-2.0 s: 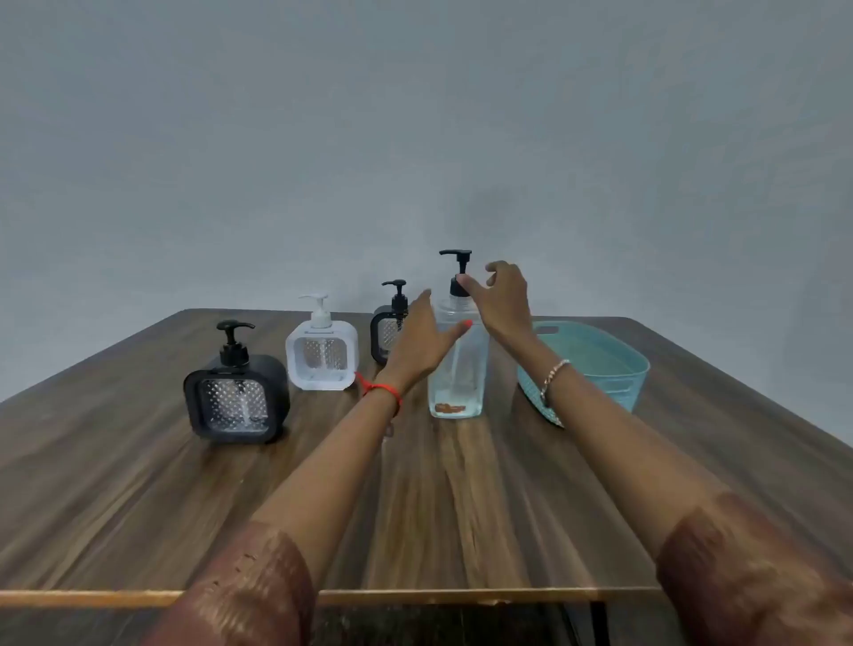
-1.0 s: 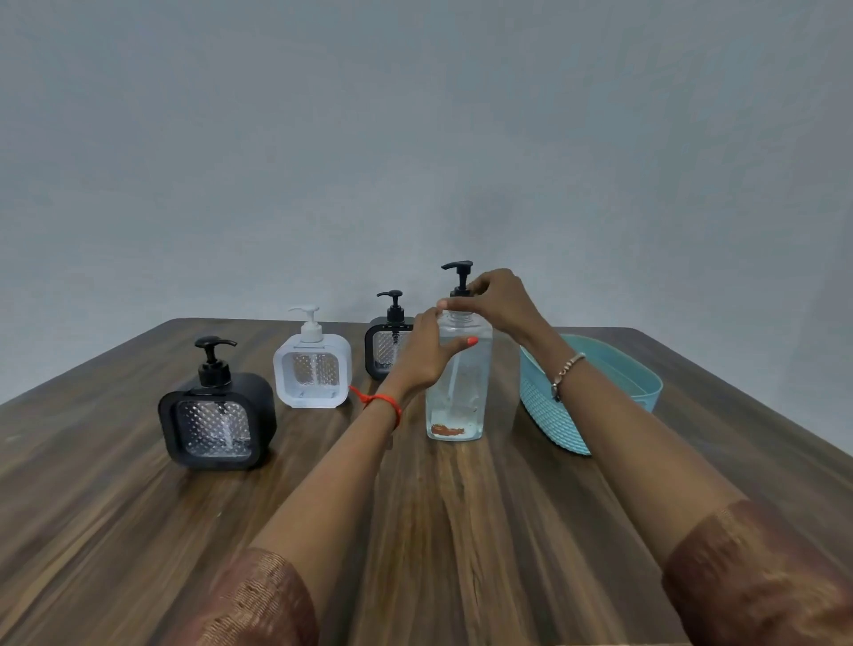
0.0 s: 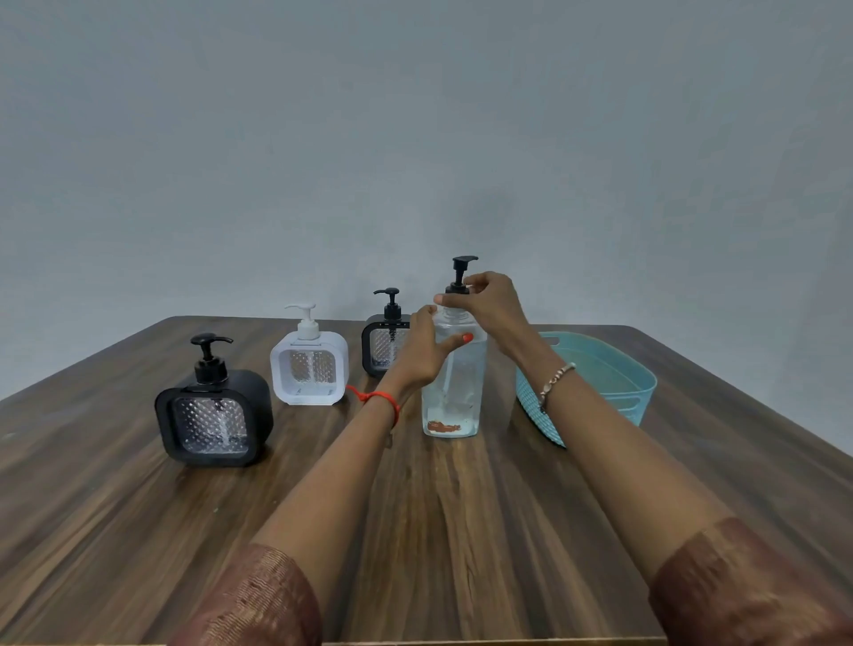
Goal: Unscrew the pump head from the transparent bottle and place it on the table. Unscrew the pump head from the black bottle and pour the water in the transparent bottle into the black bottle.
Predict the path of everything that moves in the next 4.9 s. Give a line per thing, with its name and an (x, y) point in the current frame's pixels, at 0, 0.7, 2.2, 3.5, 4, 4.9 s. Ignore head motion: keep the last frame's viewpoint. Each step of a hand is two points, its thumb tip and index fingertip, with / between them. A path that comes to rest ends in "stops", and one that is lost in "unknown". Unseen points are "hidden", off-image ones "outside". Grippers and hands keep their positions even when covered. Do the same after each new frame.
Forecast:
black pump head with long white tube: (457, 288) (456, 285) (572, 142) (515, 445) (500, 449) (447, 466)
black square bottle: (213, 417) (213, 417) (213, 417) (213, 417) (213, 417) (256, 419)
black pump head with short tube: (209, 362) (209, 362) (209, 362) (209, 362) (209, 362) (254, 351)
left hand: (469, 331)/(438, 305) (469, 332)/(438, 307) (469, 333)/(433, 305) (473, 333)/(425, 301) (356, 339)/(341, 316) (259, 400)/(228, 378)
right hand: (436, 298)/(459, 288) (427, 302)/(453, 306) (540, 146)/(554, 143) (524, 454)/(495, 434) (405, 371)/(382, 364) (222, 365)/(255, 376)

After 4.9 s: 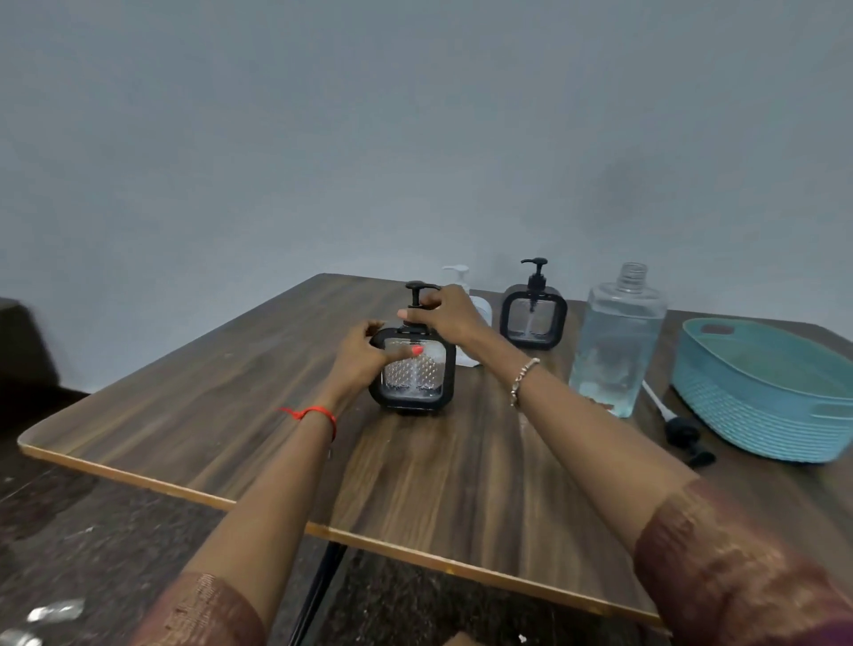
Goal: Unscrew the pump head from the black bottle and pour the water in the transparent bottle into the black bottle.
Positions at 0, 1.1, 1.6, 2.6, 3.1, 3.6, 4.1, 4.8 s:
black square bottle: (413, 369) (506, 374) (500, 381) (518, 380) (523, 377) (516, 376) (492, 375) (477, 367)
black pump head with short tube: (416, 308) (529, 311) (521, 307) (537, 313) (548, 311) (541, 313) (631, 243) (553, 406)
left hand: (426, 351)/(392, 329) (522, 349)/(511, 329) (510, 358)/(507, 335) (518, 357)/(518, 336) (529, 354)/(521, 334) (521, 357)/(514, 334) (497, 355)/(487, 332) (482, 347)/(470, 325)
right hand: (397, 316)/(421, 330) (501, 314)/(519, 339) (498, 325)/(503, 323) (538, 330)/(515, 305) (532, 325)/(530, 313) (517, 332)/(523, 314) (585, 261)/(604, 230) (558, 410)/(529, 389)

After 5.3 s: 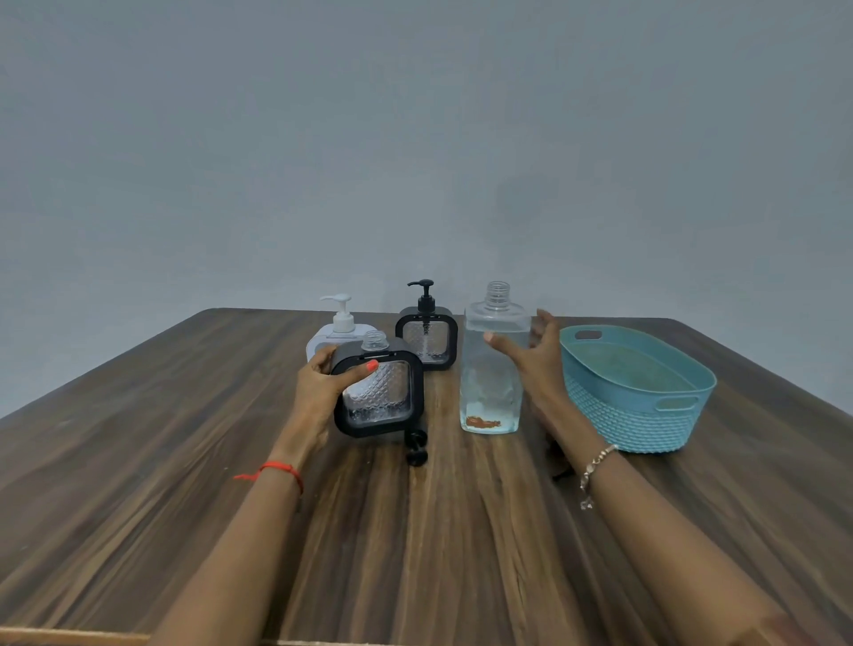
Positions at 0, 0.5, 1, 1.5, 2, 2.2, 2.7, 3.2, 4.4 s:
tall transparent bottle: (493, 362) (496, 370) (504, 347) (510, 357) (509, 362) (511, 361) (521, 360) (523, 357) (528, 361)
black square bottle: (377, 389) (396, 372) (409, 366) (401, 361) (403, 360) (406, 361) (412, 362) (413, 366) (417, 375)
left hand: (375, 368)/(361, 344) (394, 348)/(377, 332) (410, 349)/(384, 322) (417, 348)/(386, 321) (433, 349)/(392, 324) (434, 354)/(395, 329) (439, 356)/(399, 331) (439, 359)/(398, 336) (442, 364)/(397, 338)
right hand: (481, 337)/(526, 313) (469, 365)/(498, 333) (476, 351)/(498, 283) (485, 363)/(485, 300) (482, 364)/(481, 307) (490, 359)/(481, 304) (507, 364)/(485, 304) (509, 365)/(483, 304) (512, 371)/(486, 307)

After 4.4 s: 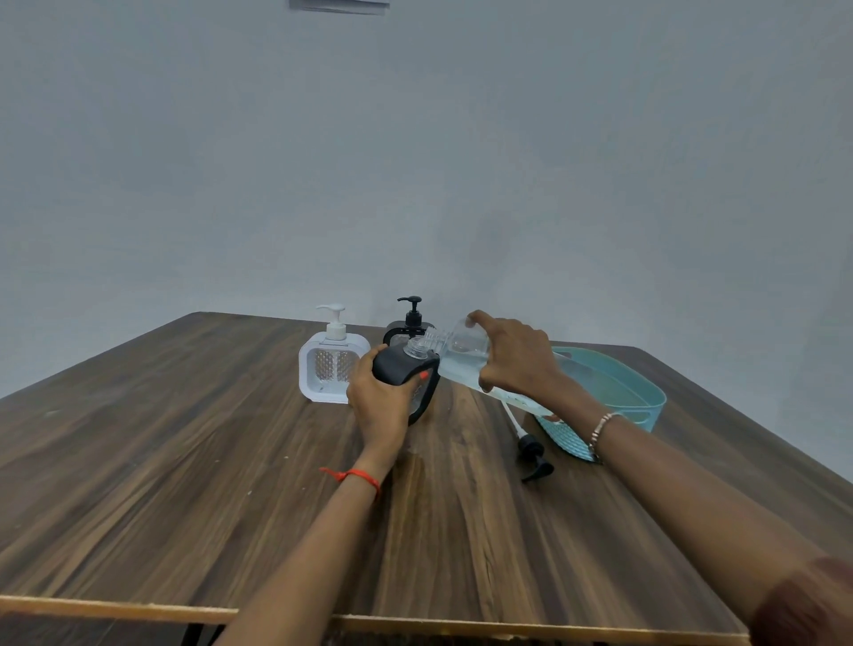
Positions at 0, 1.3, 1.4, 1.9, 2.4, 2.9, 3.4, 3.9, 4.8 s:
tall transparent bottle: (504, 369) (523, 373) (523, 373) (523, 376) (523, 374) (522, 375) (523, 376) (522, 378) (469, 383)
black square bottle: (404, 378) (414, 386) (413, 385) (413, 388) (412, 391) (411, 392) (411, 394) (412, 394) (380, 392)
left hand: (427, 369)/(388, 344) (436, 371)/(400, 346) (436, 371)/(399, 345) (435, 374)/(395, 349) (435, 376)/(394, 350) (434, 377)/(392, 351) (432, 377)/(390, 351) (434, 379)/(394, 352) (391, 367)/(358, 349)
right hand: (489, 378)/(469, 320) (500, 381)/(479, 320) (500, 381)/(479, 320) (499, 383)/(477, 321) (498, 384)/(476, 321) (498, 385)/(474, 323) (497, 386)/(473, 322) (494, 391)/(476, 327) (450, 382)/(467, 337)

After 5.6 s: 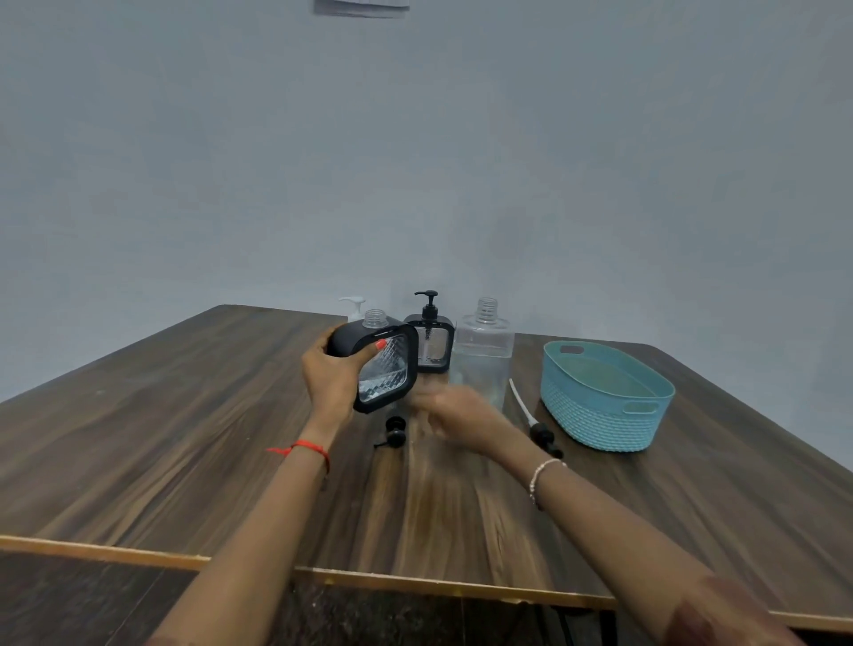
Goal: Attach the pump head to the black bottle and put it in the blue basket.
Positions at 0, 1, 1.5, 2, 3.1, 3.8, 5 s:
black square bottle: (375, 365) (396, 363) (442, 342) (457, 339) (460, 353) (465, 362) (606, 336)
black pump head with short tube: (395, 429) (481, 250) (498, 207) (479, 263) (474, 285) (473, 294) (620, 278)
left hand: (385, 343)/(357, 328) (399, 340)/(376, 319) (438, 319)/(424, 294) (454, 312)/(442, 286) (460, 328)/(447, 302) (465, 335)/(446, 311) (589, 315)/(574, 291)
right hand: (440, 413)/(412, 403) (467, 264)/(463, 259) (481, 221)/(477, 232) (443, 281)/(483, 293) (452, 298)/(449, 297) (446, 303)/(464, 311) (635, 324)/(631, 294)

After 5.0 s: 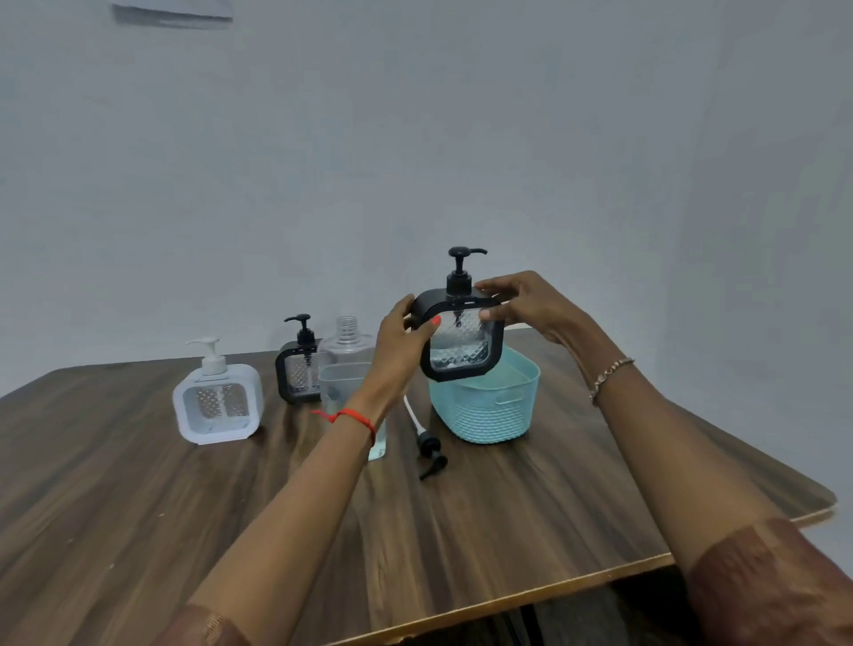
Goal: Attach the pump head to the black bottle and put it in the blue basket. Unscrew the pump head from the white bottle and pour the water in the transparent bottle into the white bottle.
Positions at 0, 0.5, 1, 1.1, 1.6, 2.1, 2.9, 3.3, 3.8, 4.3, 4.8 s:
black square bottle: (458, 334) (483, 365) (490, 383) stops
black pump head with short tube: (458, 277) (482, 325) (492, 353) stops
white square bottle: (219, 404) (219, 404) (219, 404) (219, 404) (219, 404) (219, 404) (220, 403) (213, 407) (239, 398) (235, 407) (233, 410)
white pump head: (212, 356) (212, 356) (212, 356) (212, 356) (212, 356) (212, 356) (206, 352) (201, 341) (225, 331) (228, 339) (223, 339)
left hand: (438, 317)/(424, 295) (466, 354)/(459, 339) (473, 377)/(453, 347) (471, 375)/(449, 347) (475, 358)/(461, 340) (292, 322)/(301, 317) (202, 380)/(212, 386) (211, 378)/(197, 373) (228, 382)/(226, 376) (227, 393)/(223, 379) (221, 393)/(215, 382)
right hand: (483, 319)/(479, 289) (508, 356)/(492, 327) (519, 379)/(498, 363) (519, 381)/(498, 365) (507, 368)/(512, 364) (352, 297)/(345, 288) (181, 367)/(203, 361) (178, 358)/(208, 363) (206, 354)/(242, 356) (218, 357)/(225, 349) (197, 364)/(226, 363)

